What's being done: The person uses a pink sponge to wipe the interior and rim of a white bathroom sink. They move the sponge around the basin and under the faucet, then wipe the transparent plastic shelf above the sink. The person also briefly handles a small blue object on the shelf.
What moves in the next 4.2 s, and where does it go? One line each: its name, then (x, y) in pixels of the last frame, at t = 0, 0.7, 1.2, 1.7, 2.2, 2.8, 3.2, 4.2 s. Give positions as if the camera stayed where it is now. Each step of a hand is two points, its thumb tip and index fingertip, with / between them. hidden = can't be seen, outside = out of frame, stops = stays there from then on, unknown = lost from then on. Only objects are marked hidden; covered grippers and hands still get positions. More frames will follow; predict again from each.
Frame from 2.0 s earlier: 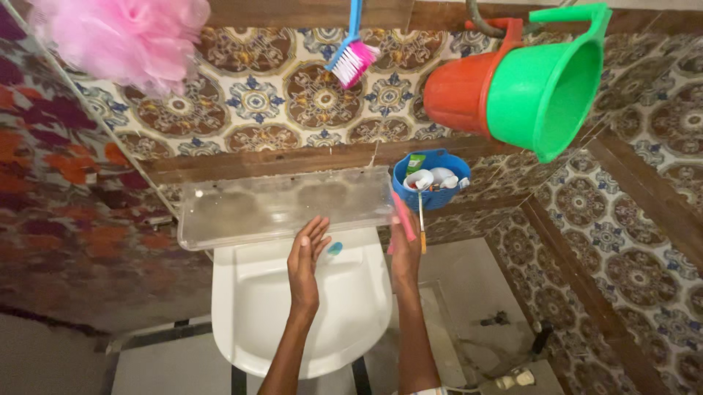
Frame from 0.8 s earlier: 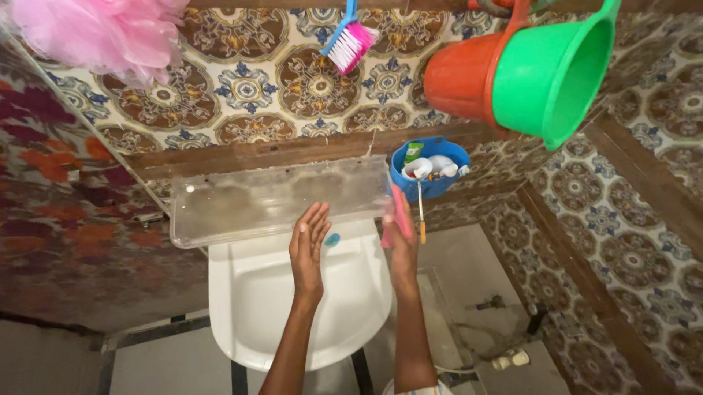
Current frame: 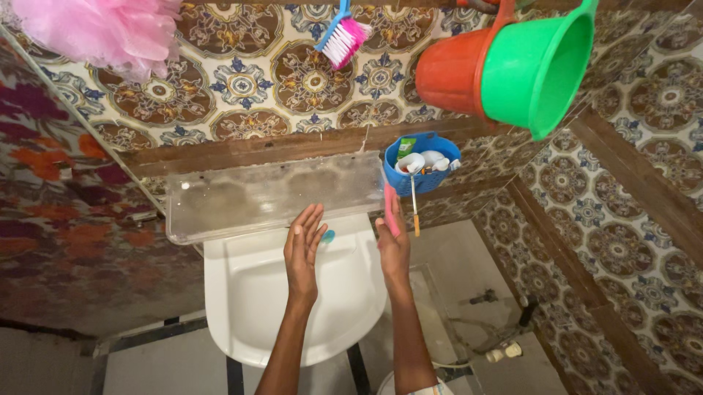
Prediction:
pink sponge: (391, 210) (393, 199) (392, 206) (374, 224) (362, 231) (331, 233) (318, 233) (317, 230)
left hand: (296, 226)/(311, 207) (295, 220)/(314, 202) (293, 224)/(309, 204) (280, 259)/(293, 232) (260, 281)/(268, 248) (227, 258)/(239, 229) (194, 266)/(223, 233) (226, 270)/(232, 237)
right hand: (379, 223)/(394, 197) (383, 203)/(395, 182) (380, 216)/(401, 192) (354, 240)/(383, 214) (343, 250)/(370, 219) (304, 249)/(341, 220) (291, 250)/(330, 221) (294, 253)/(318, 217)

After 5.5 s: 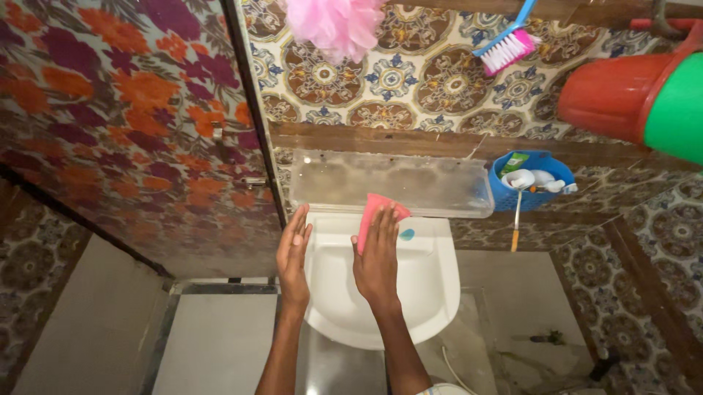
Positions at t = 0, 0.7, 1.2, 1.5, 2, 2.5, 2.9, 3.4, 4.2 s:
pink sponge: (378, 218) (355, 224) (321, 223) (314, 225) (362, 224) (356, 223) (321, 221) (308, 218) (285, 213)
left hand: (297, 235)/(300, 207) (252, 240)/(265, 214) (233, 244)/(248, 216) (231, 247)/(246, 219) (252, 247)/(263, 220) (262, 246)/(269, 219) (250, 234)/(262, 210) (215, 217)/(238, 197) (173, 215)/(206, 199)
right hand: (354, 237)/(383, 208) (333, 240)/(361, 212) (299, 241)/(324, 209) (293, 246)/(317, 211) (340, 243)/(364, 212) (336, 245)/(354, 210) (302, 243)/(318, 208) (285, 234)/(310, 205) (265, 226)/(288, 198)

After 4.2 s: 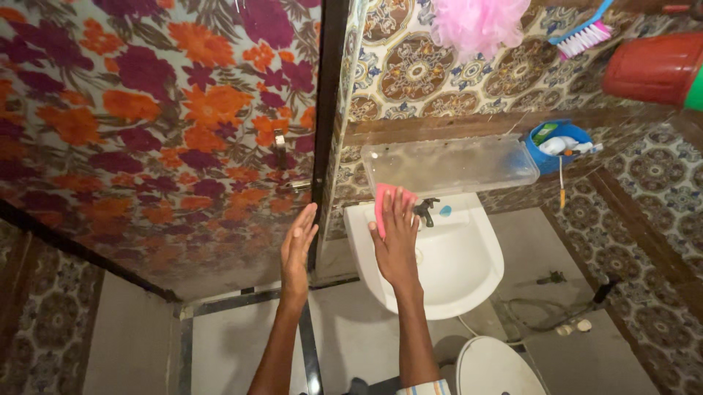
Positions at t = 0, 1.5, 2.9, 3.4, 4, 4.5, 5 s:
pink sponge: (390, 206) (362, 201) (350, 188) (344, 171) (348, 177) (357, 192) (346, 178)
left hand: (296, 227)/(309, 206) (262, 187)/(286, 174) (276, 173)/(302, 164) (277, 152)/(305, 148) (274, 148)/(304, 146) stops
right hand: (371, 222)/(388, 191) (365, 204)/(374, 188) (359, 182)/(368, 175) (353, 166)/(365, 160) (357, 174)/(367, 169) (363, 198)/(369, 182) (354, 177)/(364, 165)

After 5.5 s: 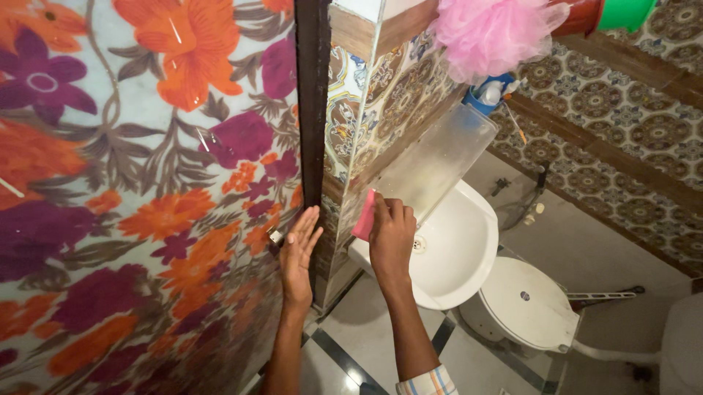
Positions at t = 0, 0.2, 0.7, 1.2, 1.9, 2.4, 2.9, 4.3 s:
pink sponge: (366, 215) (368, 215) (397, 227) (416, 228) (408, 225) (380, 213) (387, 224) (419, 233)
left hand: (289, 235)/(309, 210) (289, 236)/(308, 211) (305, 241)/(324, 216) (320, 237)/(339, 214) (337, 218)/(355, 198) (327, 219)/(344, 195) (330, 225)/(345, 200) (346, 281)/(352, 247)
right hand: (378, 213)/(377, 192) (381, 217)/(377, 194) (402, 240)/(398, 213) (420, 241)/(416, 219) (411, 234)/(407, 213) (386, 218)/(388, 193) (397, 233)/(394, 205) (423, 246)/(418, 225)

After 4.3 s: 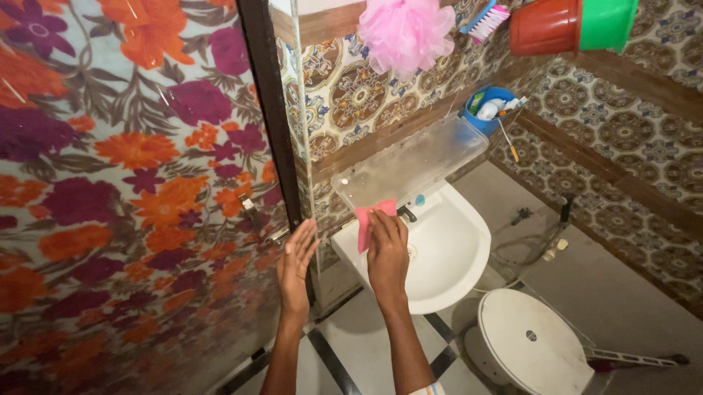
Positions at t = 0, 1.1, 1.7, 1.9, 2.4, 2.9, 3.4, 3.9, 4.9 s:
pink sponge: (370, 221) (346, 210) (368, 214) (369, 216) (385, 213) (400, 208) (391, 214) (396, 203) (427, 187)
left hand: (287, 245)/(306, 223) (270, 223)/(293, 205) (278, 228)/(303, 210) (276, 230)/(301, 212) (304, 239)/(321, 216) (335, 247)/(344, 221) (343, 247)/(348, 222) (338, 240)/(345, 217) (355, 237)/(358, 214)
right hand: (374, 234)/(370, 213) (354, 221)/(353, 195) (373, 230)/(368, 208) (373, 229)/(369, 209) (391, 221)/(382, 205) (404, 215)/(397, 198) (397, 221)/(387, 202) (391, 220)/(390, 200) (427, 197)/(423, 180)

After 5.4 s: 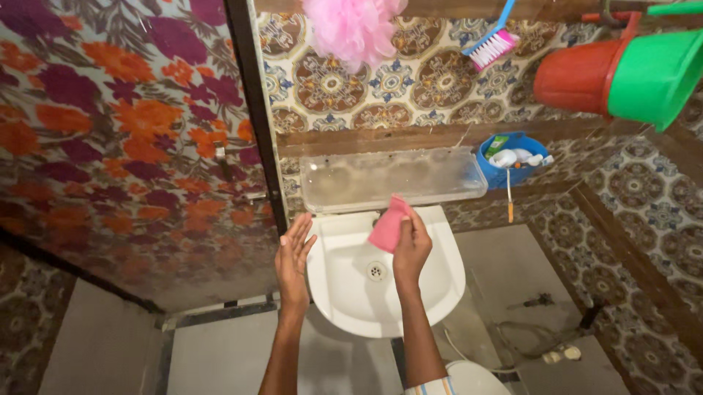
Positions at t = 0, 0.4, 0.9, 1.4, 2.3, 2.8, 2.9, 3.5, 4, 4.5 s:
pink sponge: (391, 225) (402, 246) (412, 251) (416, 272) (452, 263) (452, 259) (447, 258) (413, 260) (410, 261) (419, 248)
left hand: (283, 238)/(299, 216) (306, 258)/(322, 235) (314, 265)/(330, 244) (311, 271)/(328, 252) (356, 275)/(365, 255) (368, 278)/(374, 257) (364, 277)/(370, 256) (322, 262)/(335, 245) (325, 259)/(336, 244) (349, 252)/(356, 239)
right hand: (407, 217)/(405, 204) (427, 244)/(416, 234) (442, 256)/(418, 244) (445, 279)/(418, 264) (476, 263)/(461, 254) (476, 256)/(459, 247) (473, 256)/(454, 246) (436, 259)/(425, 252) (433, 258)/(419, 248) (440, 242)/(426, 234)

